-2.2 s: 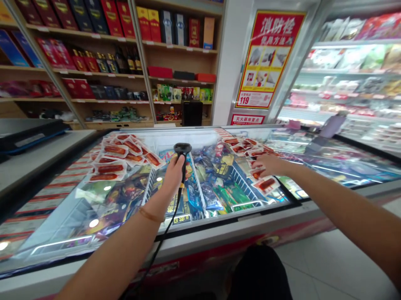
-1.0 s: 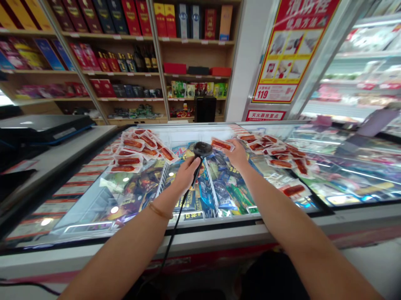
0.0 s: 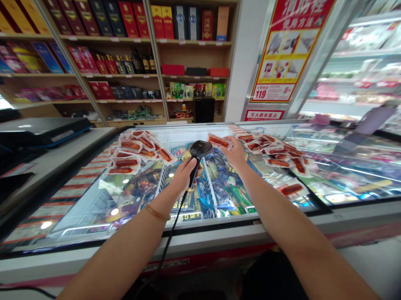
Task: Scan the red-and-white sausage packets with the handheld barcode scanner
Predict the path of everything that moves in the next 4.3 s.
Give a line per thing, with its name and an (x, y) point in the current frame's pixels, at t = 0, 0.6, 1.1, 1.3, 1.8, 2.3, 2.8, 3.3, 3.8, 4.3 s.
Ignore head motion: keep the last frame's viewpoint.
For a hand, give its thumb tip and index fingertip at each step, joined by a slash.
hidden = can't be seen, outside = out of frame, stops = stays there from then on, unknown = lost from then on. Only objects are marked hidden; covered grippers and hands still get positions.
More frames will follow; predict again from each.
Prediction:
black handheld barcode scanner: (199, 154) (193, 152) (83, 136) (64, 142) (157, 137) (196, 151) (194, 152) (198, 152) (200, 152) (169, 141)
red-and-white sausage packet: (219, 141) (218, 145) (149, 133) (137, 136) hidden hidden hidden hidden hidden hidden
red-and-white sausage packet: (291, 189) (291, 189) (291, 189) (291, 189) (285, 185) (280, 181) (209, 153) (216, 141) (215, 140) (201, 137)
left hand: (199, 158)/(199, 163) (195, 153)/(196, 159) (88, 134)/(99, 142) (66, 140)/(80, 148) (159, 134)/(166, 144) (200, 152)/(200, 159) (196, 152)/(197, 159) (199, 153)/(199, 160) (202, 154)/(201, 163) (170, 138)/(175, 147)
right hand: (221, 146)/(223, 140) (220, 148)/(221, 141) (151, 136)/(152, 130) (137, 138)/(137, 135) (210, 157)/(205, 155) (284, 185)/(273, 180) (209, 155)/(210, 151) (222, 146)/(220, 140) (221, 145)/(219, 139) (205, 140)/(204, 135)

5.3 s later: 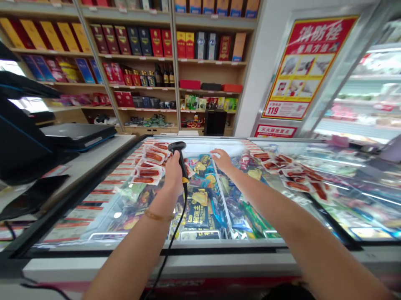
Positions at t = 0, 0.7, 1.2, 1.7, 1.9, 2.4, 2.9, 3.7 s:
black handheld barcode scanner: (178, 152) (221, 167) (225, 170) (228, 171) (227, 171) (240, 176) (243, 177) (192, 151)
red-and-white sausage packet: (297, 186) hidden hidden hidden (250, 175) (254, 167) (257, 167) (220, 151)
left hand: (179, 149)/(183, 157) (226, 169)/(222, 174) (229, 172)/(226, 176) (231, 174)/(229, 178) (230, 174)/(228, 179) (243, 183)/(238, 186) (245, 185)/(239, 190) (196, 150)/(196, 158)
right hand: (213, 155)/(210, 153) (277, 179)/(275, 175) unknown

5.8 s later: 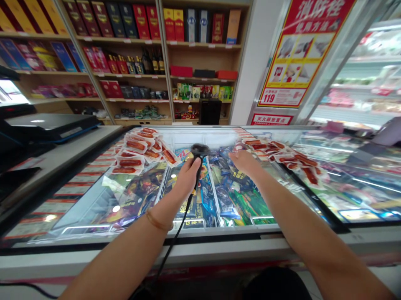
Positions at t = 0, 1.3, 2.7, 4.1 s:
black handheld barcode scanner: (199, 155) (209, 159) (166, 138) (186, 151)
red-and-white sausage packet: hidden (235, 147) (196, 139) hidden
left hand: (202, 157)/(202, 164) (208, 164)/(208, 168) (167, 135)/(172, 147) (189, 150)/(191, 157)

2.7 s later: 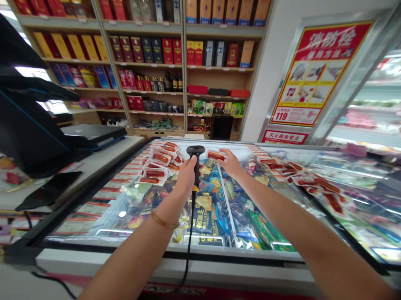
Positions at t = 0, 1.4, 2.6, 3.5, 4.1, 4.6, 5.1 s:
black handheld barcode scanner: (195, 156) (210, 168) (218, 173) (223, 175) (165, 152) (121, 159) (192, 160)
red-and-white sausage packet: hidden hidden (234, 171) (237, 166) (195, 145) (170, 148) hidden
left hand: (198, 154)/(199, 164) (213, 168)/(213, 174) (221, 177)/(219, 180) (224, 180)/(221, 183) (165, 152)/(171, 161) (122, 158)/(131, 165) (194, 159)/(197, 167)
right hand: (218, 161)/(218, 152) (260, 169)/(257, 166) (239, 176)/(237, 172) (243, 171)/(240, 163) (197, 148)/(197, 142) (173, 148)/(174, 146) (230, 167)/(228, 163)

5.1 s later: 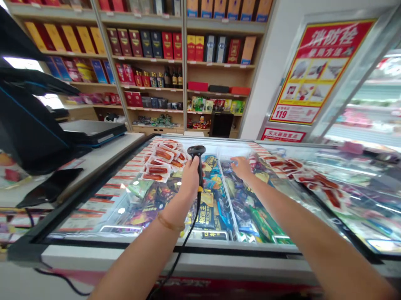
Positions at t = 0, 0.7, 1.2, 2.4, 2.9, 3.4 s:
black handheld barcode scanner: (197, 156) (218, 170) (222, 172) (228, 172) (231, 174) (199, 160)
red-and-white sausage packet: hidden hidden (238, 170) (245, 162) (243, 161) (232, 162)
left hand: (199, 155)/(201, 163) (222, 172)/(220, 178) (226, 175)/(223, 180) (229, 178)/(226, 181) (231, 180)/(228, 183) (203, 160)/(204, 166)
right hand: (232, 163)/(230, 160) (260, 166)/(265, 164) (238, 167)/(239, 170) (247, 168)/(248, 158) (246, 168)/(247, 157) (234, 165)/(234, 157)

